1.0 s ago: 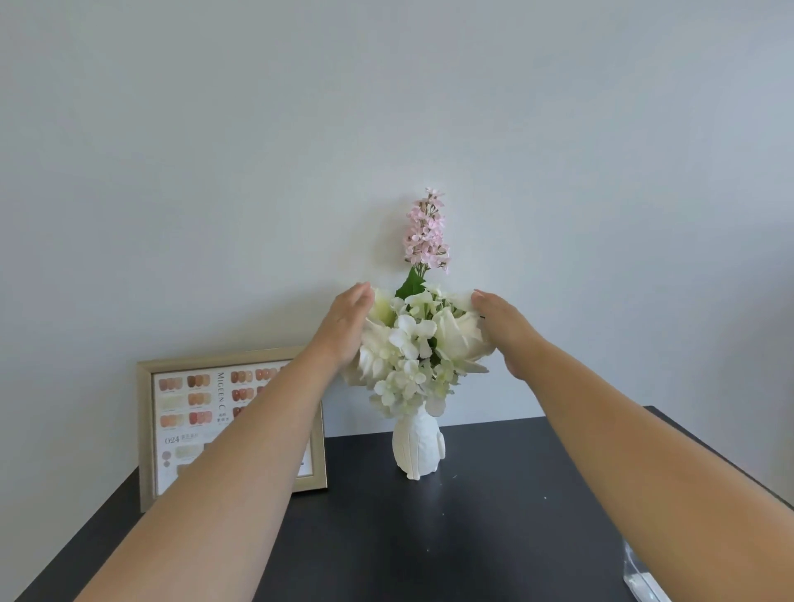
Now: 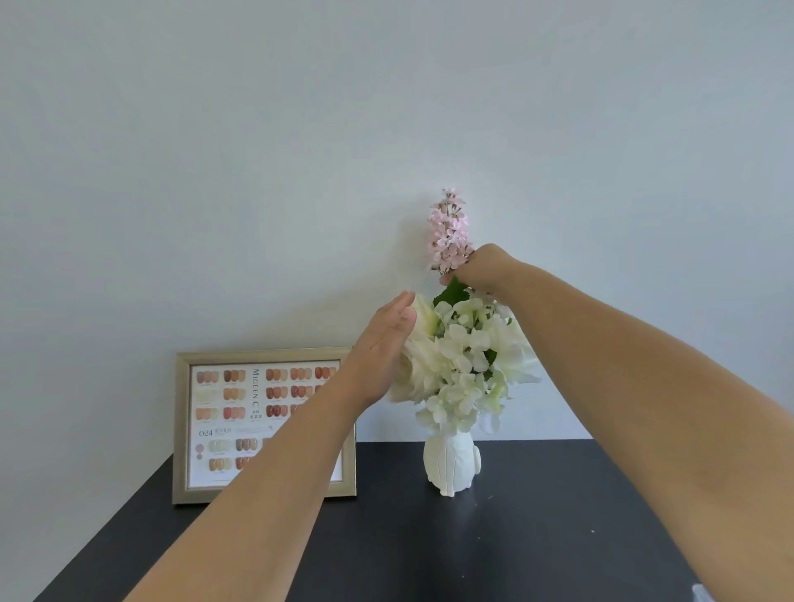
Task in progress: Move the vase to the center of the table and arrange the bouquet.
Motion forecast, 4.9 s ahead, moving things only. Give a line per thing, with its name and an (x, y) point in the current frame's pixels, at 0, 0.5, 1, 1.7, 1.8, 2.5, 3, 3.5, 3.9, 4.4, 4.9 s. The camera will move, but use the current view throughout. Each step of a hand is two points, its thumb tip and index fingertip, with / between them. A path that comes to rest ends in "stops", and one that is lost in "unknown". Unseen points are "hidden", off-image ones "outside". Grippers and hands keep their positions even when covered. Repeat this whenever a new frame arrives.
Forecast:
pink flower stem: (449, 236) (429, 259) (433, 260) (443, 258) stops
left hand: (409, 309)/(411, 290) (414, 311)/(419, 290) (415, 311)/(420, 291) (427, 313)/(412, 292) (427, 314)/(413, 293) (378, 377)/(381, 362) (422, 446)/(423, 445) (426, 454)/(431, 439) (434, 470)/(430, 455) (422, 466)/(418, 457) (437, 453)/(436, 440)
right hand: (447, 285)/(459, 287) (454, 297)/(457, 300) (452, 303)/(462, 295) (498, 299)/(481, 299) (502, 298)/(484, 295) (560, 375)/(549, 373) (484, 465)/(474, 449) (477, 448)/(460, 441) (515, 456)/(510, 447) (489, 478)/(489, 454) (462, 493)/(475, 447)

